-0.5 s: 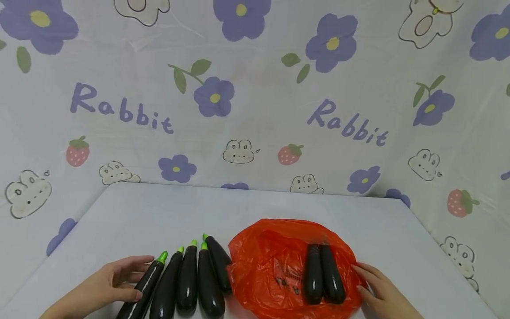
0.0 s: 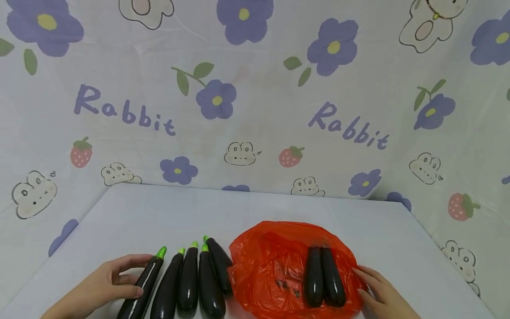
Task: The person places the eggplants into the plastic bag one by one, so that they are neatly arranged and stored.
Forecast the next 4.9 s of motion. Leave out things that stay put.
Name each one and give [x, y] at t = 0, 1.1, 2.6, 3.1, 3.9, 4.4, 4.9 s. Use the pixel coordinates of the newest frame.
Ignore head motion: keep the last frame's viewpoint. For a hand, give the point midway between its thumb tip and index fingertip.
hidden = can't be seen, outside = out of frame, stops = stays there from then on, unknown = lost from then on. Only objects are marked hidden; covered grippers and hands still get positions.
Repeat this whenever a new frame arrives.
dark eggplant with green stem: [143, 289] [143, 285] [141, 279] [141, 279] [142, 277] [144, 277] [152, 279]
left hand: [163, 261] [161, 259] [158, 250] [158, 250] [159, 250] [160, 249] [168, 251]

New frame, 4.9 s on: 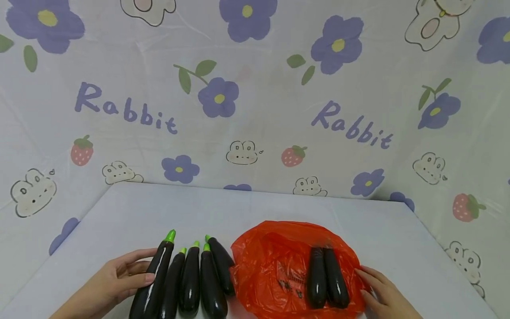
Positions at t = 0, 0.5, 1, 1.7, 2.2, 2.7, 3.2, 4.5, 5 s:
dark eggplant with green stem: [153, 279] [164, 280] [174, 278] [201, 269] [221, 269] [245, 272] [265, 274] [297, 270] [294, 283]
left hand: [169, 251] [178, 248] [188, 246] [216, 239] [234, 238] [253, 241] [273, 242] [302, 245] [300, 258]

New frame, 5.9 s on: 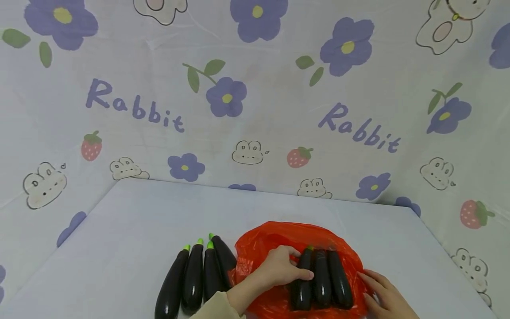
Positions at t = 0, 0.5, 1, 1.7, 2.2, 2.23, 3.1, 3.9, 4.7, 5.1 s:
left hand: [307, 257] [306, 257] [306, 256] [315, 260] [281, 248] [276, 247] [183, 245] [178, 251] [180, 253] [184, 256]

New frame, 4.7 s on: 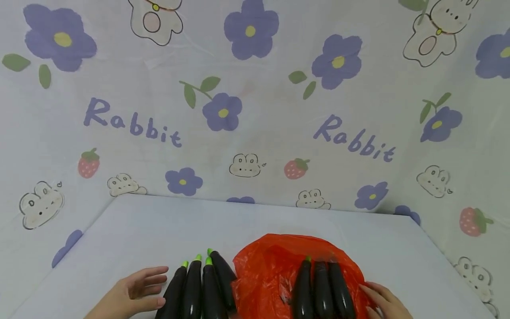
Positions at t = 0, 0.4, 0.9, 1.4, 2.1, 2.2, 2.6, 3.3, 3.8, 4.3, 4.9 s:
left hand: [178, 269] [181, 273] [185, 274] [187, 276] [186, 276] [185, 275] [184, 272] [184, 272] [183, 271] [181, 269] [180, 267]

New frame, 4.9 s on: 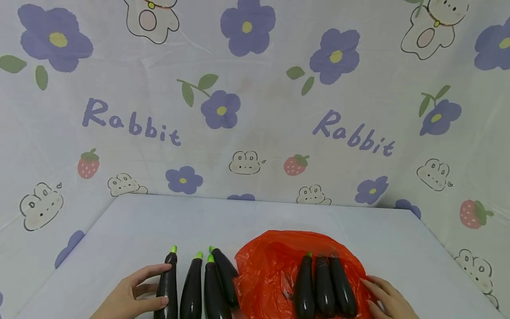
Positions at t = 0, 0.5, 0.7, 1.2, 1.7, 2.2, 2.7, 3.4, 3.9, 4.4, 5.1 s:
dark eggplant with green stem: [167, 286] [166, 285] [166, 284] [166, 282] [171, 281] [197, 272] [222, 266] [253, 262] [274, 263] [288, 275] [281, 290]
left hand: [181, 265] [179, 264] [179, 264] [178, 261] [182, 260] [208, 249] [231, 242] [260, 240] [281, 243] [296, 258] [293, 272]

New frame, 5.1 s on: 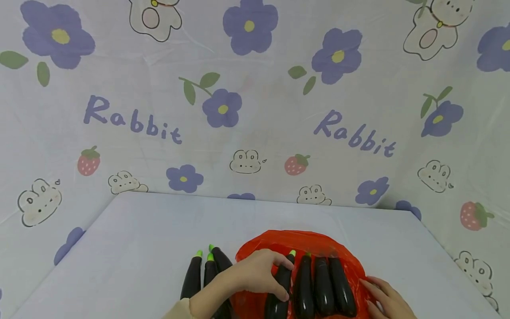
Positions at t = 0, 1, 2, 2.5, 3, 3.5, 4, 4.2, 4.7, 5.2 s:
left hand: [292, 272] [294, 269] [297, 264] [266, 247] [227, 248] [200, 255] [197, 260] [198, 263] [201, 269] [203, 270]

